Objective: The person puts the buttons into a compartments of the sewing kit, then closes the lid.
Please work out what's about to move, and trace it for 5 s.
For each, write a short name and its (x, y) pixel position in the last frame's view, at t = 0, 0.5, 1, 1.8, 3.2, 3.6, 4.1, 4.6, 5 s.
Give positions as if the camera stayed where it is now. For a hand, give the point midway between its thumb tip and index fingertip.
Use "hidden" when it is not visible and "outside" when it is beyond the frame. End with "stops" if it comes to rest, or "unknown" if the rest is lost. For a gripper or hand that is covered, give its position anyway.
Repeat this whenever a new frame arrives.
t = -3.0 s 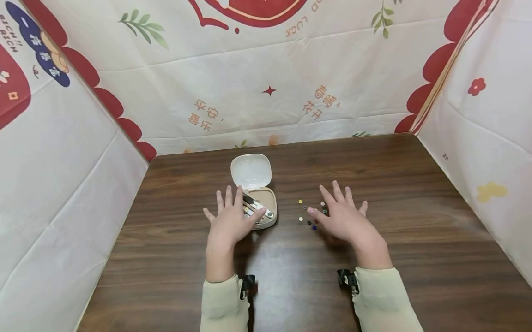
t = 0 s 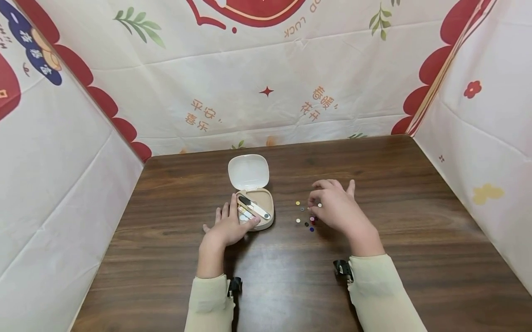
pale pink button: (295, 208) (281, 202) (269, 204) (268, 208) stops
right hand: (319, 210) (292, 205) (282, 207) (280, 206) (318, 207) (330, 204) (338, 207) (338, 212) (338, 214)

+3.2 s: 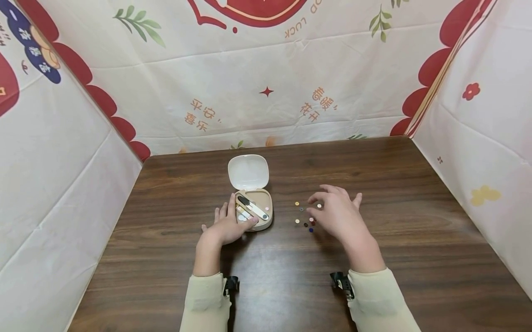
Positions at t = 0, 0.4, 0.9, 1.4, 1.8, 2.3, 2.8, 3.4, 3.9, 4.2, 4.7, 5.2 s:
green button: (328, 214) (328, 214) (328, 214) (328, 214) (327, 214) (327, 214) (327, 214) (324, 210) (302, 200) (291, 197) (274, 198) (267, 202)
right hand: (317, 207) (329, 204) (338, 208) (337, 212) (338, 215) (338, 216) (339, 213) (335, 209) (315, 202) (302, 198) (285, 199) (278, 202)

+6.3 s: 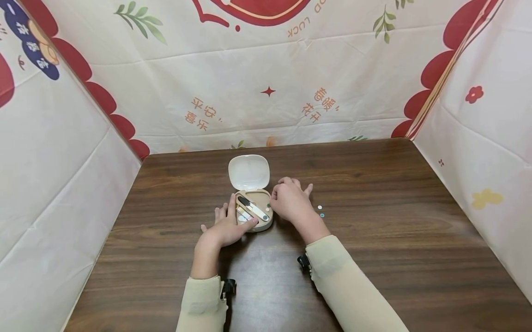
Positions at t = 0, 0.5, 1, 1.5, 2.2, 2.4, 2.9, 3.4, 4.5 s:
right hand: (283, 202) (293, 206) (303, 215) (305, 221) (306, 223) (307, 224) (308, 226) (311, 224) (320, 226)

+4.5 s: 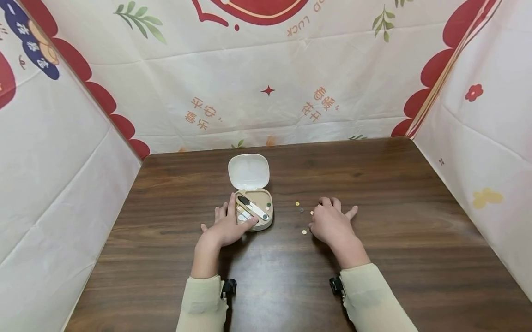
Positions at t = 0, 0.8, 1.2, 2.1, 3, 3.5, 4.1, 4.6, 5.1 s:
dark brown button: hidden hidden (286, 196) (263, 204) stops
right hand: (320, 225) (316, 214) (295, 199) (272, 205) (286, 204) (318, 216) (326, 224) (329, 224) (331, 226)

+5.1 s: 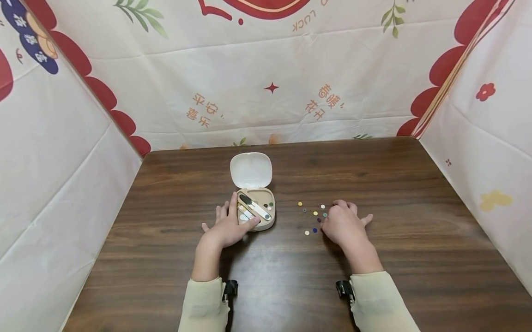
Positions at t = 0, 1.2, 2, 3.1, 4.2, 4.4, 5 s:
right hand: (334, 228) (334, 221) (322, 208) (279, 199) (282, 198) (288, 196) (301, 203)

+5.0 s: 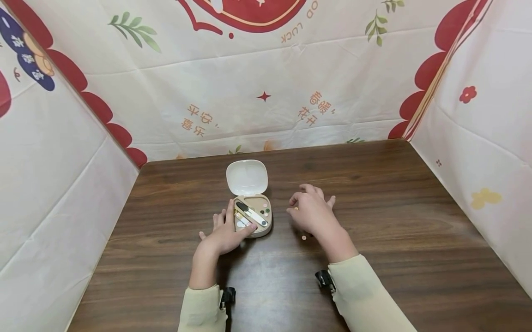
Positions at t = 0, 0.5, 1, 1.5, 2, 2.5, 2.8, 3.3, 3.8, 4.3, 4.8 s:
right hand: (297, 208) (308, 215) (313, 223) (318, 232) (324, 236) (324, 235) (325, 235) (326, 233) (325, 230) (320, 225) (308, 216)

